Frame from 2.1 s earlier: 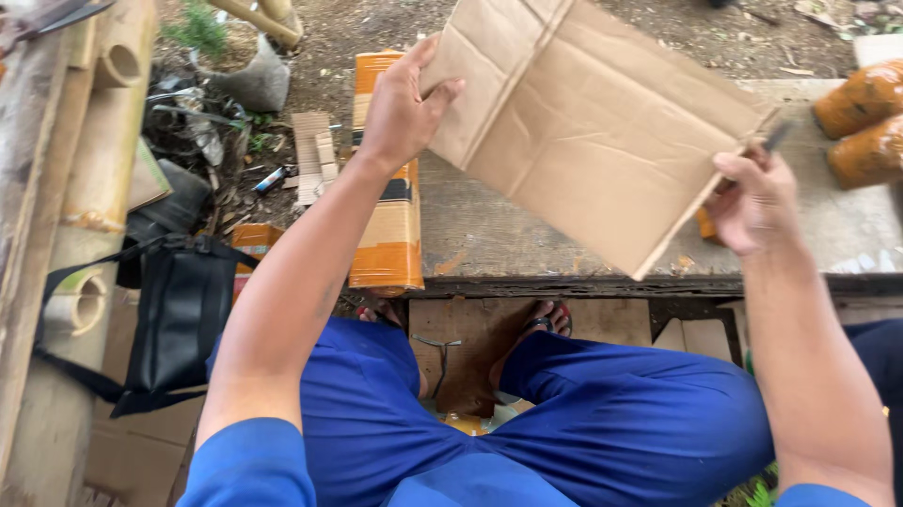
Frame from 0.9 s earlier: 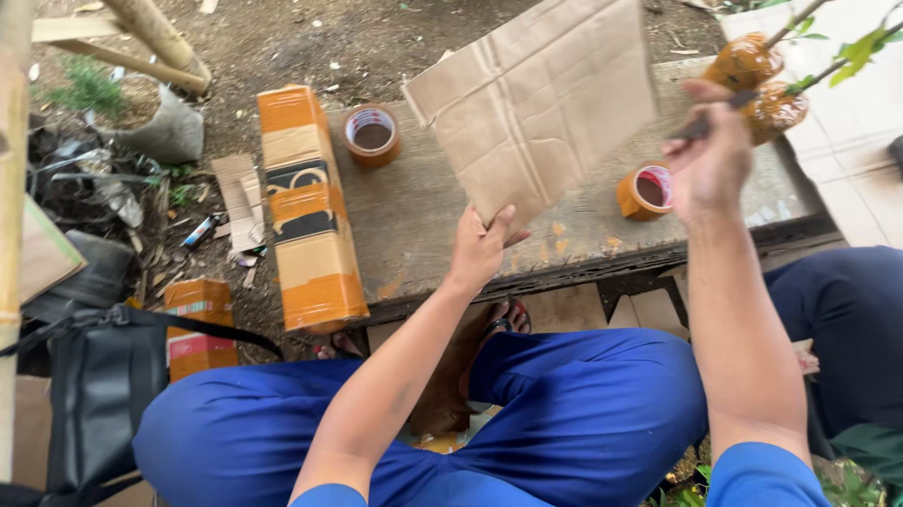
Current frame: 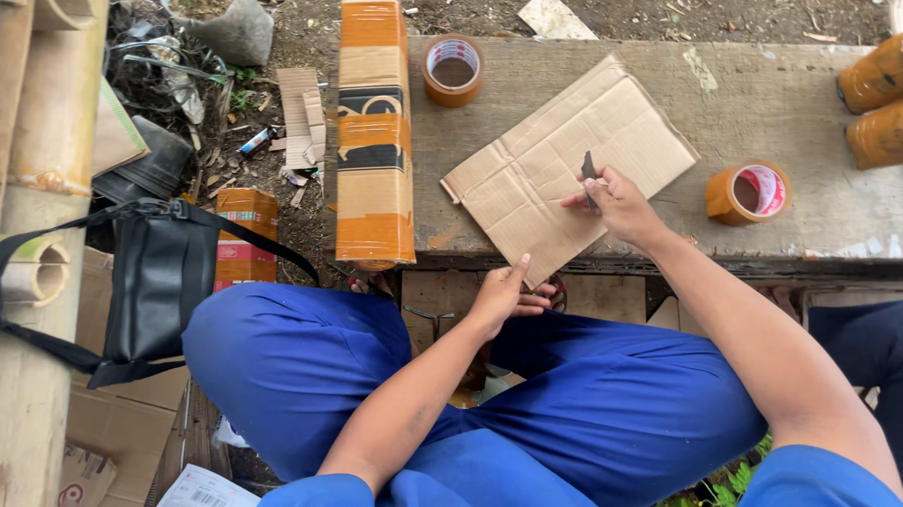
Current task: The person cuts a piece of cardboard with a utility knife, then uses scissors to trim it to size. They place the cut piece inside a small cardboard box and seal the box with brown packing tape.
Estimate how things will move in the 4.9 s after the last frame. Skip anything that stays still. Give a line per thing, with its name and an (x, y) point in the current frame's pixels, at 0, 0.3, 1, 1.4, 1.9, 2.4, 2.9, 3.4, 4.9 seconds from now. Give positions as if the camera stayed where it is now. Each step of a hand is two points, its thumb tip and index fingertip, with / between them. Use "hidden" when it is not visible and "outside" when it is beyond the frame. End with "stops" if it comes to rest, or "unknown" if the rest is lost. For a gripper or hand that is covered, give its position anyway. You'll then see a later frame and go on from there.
large creased cardboard sheet: (569, 166) (564, 157) (564, 157) (564, 157) (564, 157) (564, 157) (564, 157) (564, 157) (575, 143)
small dark utility knife blade: (588, 172) (584, 166) (589, 167) (578, 174) (605, 175) (573, 161) (560, 122) (603, 139) hidden
left hand: (523, 255)/(544, 278) (534, 384)/(513, 383) (595, 497)/(607, 470) (467, 327)/(463, 325) (558, 377)/(584, 363) (479, 304)/(505, 277) (511, 334)/(530, 285) (579, 282)/(565, 209) (529, 222)/(493, 170)
right hand: (589, 181)/(581, 187) (588, 177)/(577, 188) (586, 174)/(577, 183) (557, 198)/(572, 193) (585, 183)/(600, 192) (549, 229)/(588, 155) (550, 201)/(571, 115) (589, 155)/(611, 149) (636, 138)/(693, 110)

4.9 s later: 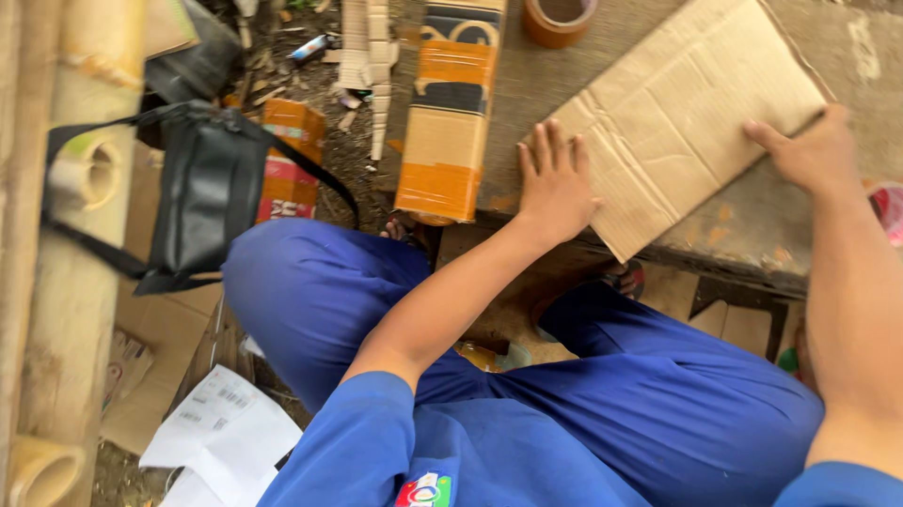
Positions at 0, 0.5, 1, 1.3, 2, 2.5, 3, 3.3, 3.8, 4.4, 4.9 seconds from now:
large creased cardboard sheet: (677, 120) (762, 78) (861, 139) (811, 72) (692, 133) stops
small dark utility knife blade: hidden hidden hidden hidden hidden (640, 121) (652, 116) (654, 114) (607, 89) (612, 77) (598, 81)
left hand: (598, 200)/(572, 133) (625, 185)/(604, 100) (767, 155)/(780, 83) (642, 167)/(628, 144) (616, 210)/(593, 138) (616, 213)/(592, 124) (591, 120)/(572, 75) (608, 195)/(590, 123) (588, 220)/(576, 131) (609, 229)/(578, 130) (610, 247)/(577, 129)
right hand: (742, 124)/(821, 103) outside (891, 124)/outside outside (663, 126)/(698, 101) (644, 143)/(642, 128) (646, 132)/(645, 137) (656, 130)/(638, 134) (615, 94)/(613, 120) (616, 84)/(619, 107) (612, 92)/(627, 96)

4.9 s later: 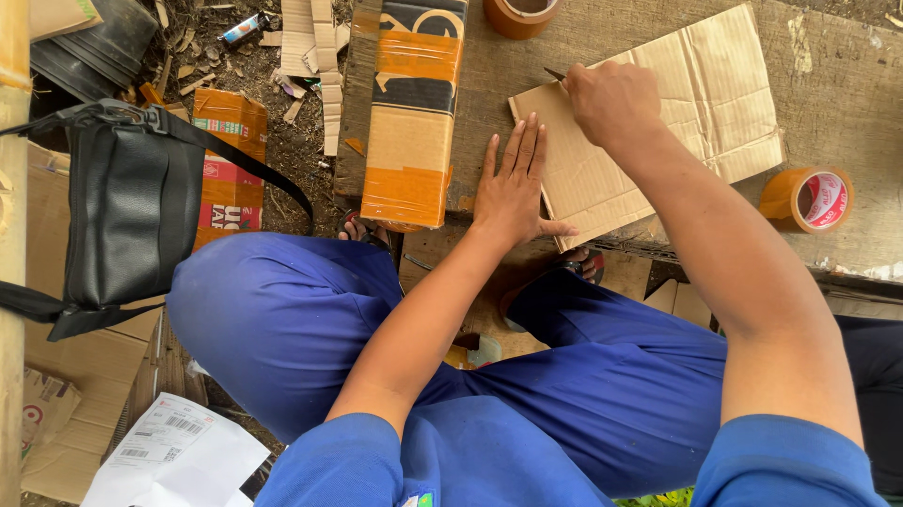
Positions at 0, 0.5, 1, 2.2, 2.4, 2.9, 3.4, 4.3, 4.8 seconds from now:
small dark utility knife blade: (556, 75) (567, 62) (562, 62) (565, 67) (560, 65) (559, 75) (559, 86) (583, 146) (613, 227)

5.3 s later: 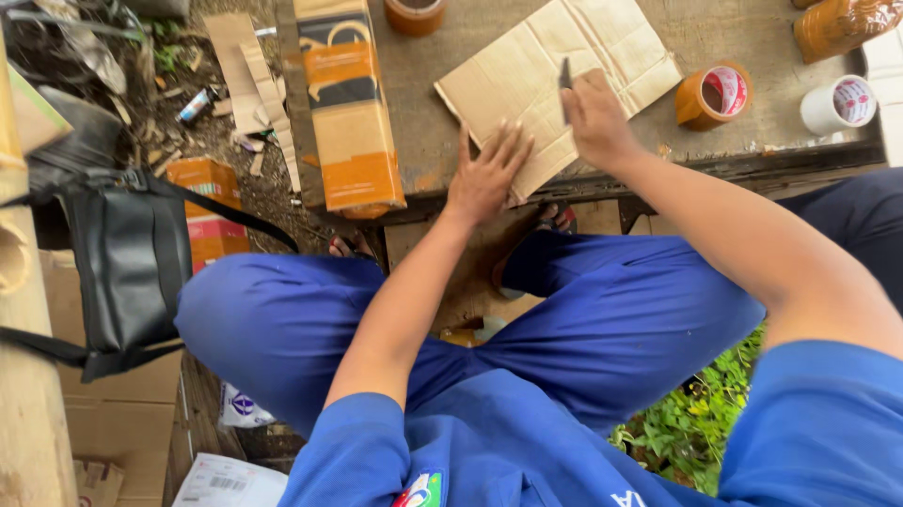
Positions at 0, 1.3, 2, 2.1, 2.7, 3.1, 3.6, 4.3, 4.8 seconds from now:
small dark utility knife blade: (566, 76) (470, 62) (494, 91) (495, 92) (483, 78) (522, 122) (555, 162) (543, 73) (559, 62)
left hand: (511, 195)/(531, 135) (525, 200)/(459, 104) (517, 157)/(453, 95) (516, 159)/(457, 100) (537, 183)/(468, 100) (541, 182)/(470, 102) (542, 187)/(476, 100) (512, 193)/(521, 138) (510, 123)/(460, 68)
right hand: (565, 93)/(573, 104) (476, 72)/(493, 80) (497, 105)/(517, 109) (496, 105)/(518, 112) (483, 91)/(501, 93) (527, 136)/(552, 139) (560, 173)/(579, 176) (545, 84)/(546, 80) (556, 74)/(558, 69)

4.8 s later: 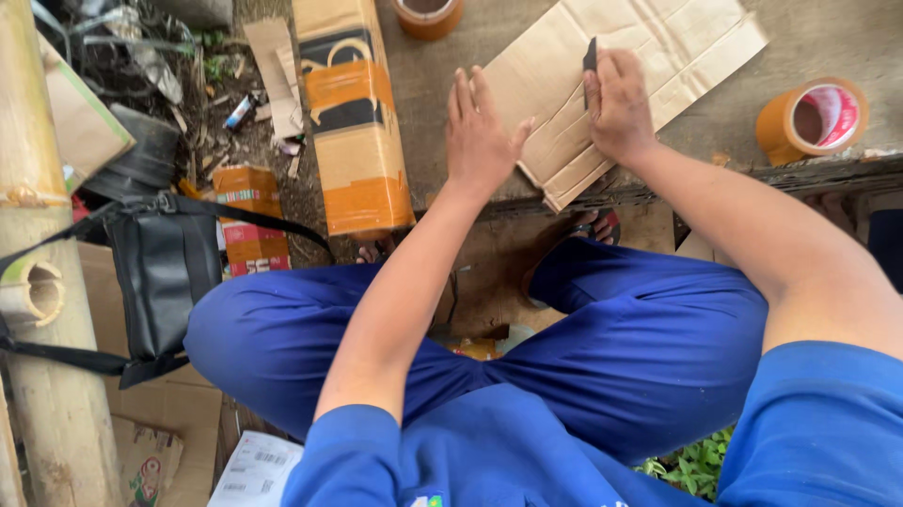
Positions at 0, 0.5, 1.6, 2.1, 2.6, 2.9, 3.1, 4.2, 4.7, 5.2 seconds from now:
narrow cardboard strip: hidden (549, 144) (165, 163) (138, 128) (164, 174) (208, 181) (196, 185) (463, 159) (517, 117) (516, 126)
small dark utility knife blade: (590, 58) (578, 30) (595, 95) stops
left hand: (535, 128)/(478, 70) (536, 79)/(508, 93) (213, 184)/(236, 163) (217, 157)/(221, 131) (284, 203)/(285, 196) (200, 208)/(199, 206) (219, 210)/(216, 211) (451, 184)/(418, 142) outside outside
right hand: (589, 70)/(593, 62) (567, 40)/(569, 52) (575, 78)/(602, 71) (208, 300)/(184, 316) unknown

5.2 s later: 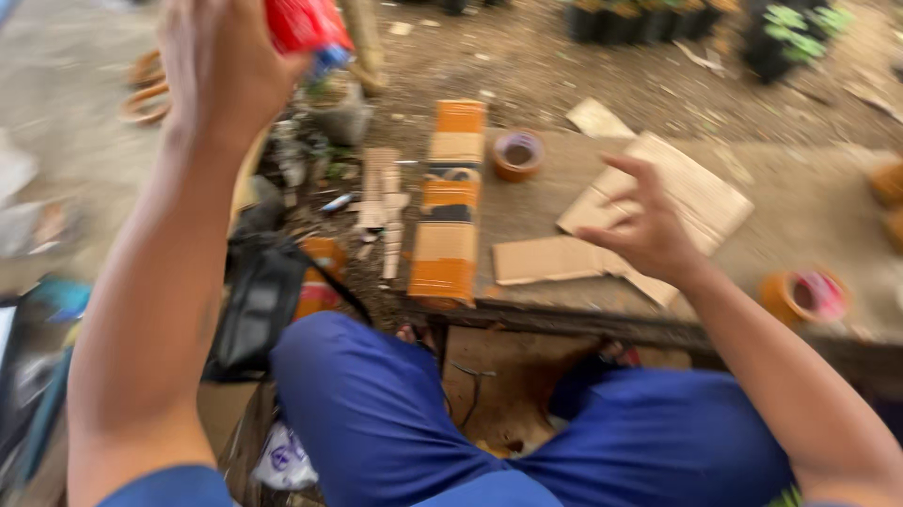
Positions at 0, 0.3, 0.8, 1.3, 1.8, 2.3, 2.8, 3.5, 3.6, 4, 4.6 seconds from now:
narrow cardboard strip: (557, 259) (557, 259) (557, 259) (557, 259) (602, 229) (572, 275) (542, 344) (561, 276) (555, 224) (489, 116) (350, 94)
red printed tape roll: (308, 28) (663, 216) outside (901, 315) hidden hidden hidden hidden hidden hidden hidden
left hand: (303, 55)/(265, 0) (654, 245)/(628, 162) (525, 298)/(539, 234) (516, 303)/(551, 243) (547, 276)/(568, 188) (555, 285)/(552, 232) (581, 296)/(567, 313) (533, 271)/(538, 266) (529, 243)/(538, 236) (478, 165)/(461, 122) (290, 93)/(274, 77)
right hand: (579, 238)/(607, 162) (636, 239)/(637, 184) outside/(898, 318) (854, 338)/(864, 335) (652, 180)/(667, 155) (620, 224)/(618, 234) (568, 275)/(583, 294) (646, 214)/(622, 233) (677, 187)/(646, 208) (679, 217)/(672, 220) (670, 200)/(664, 201)

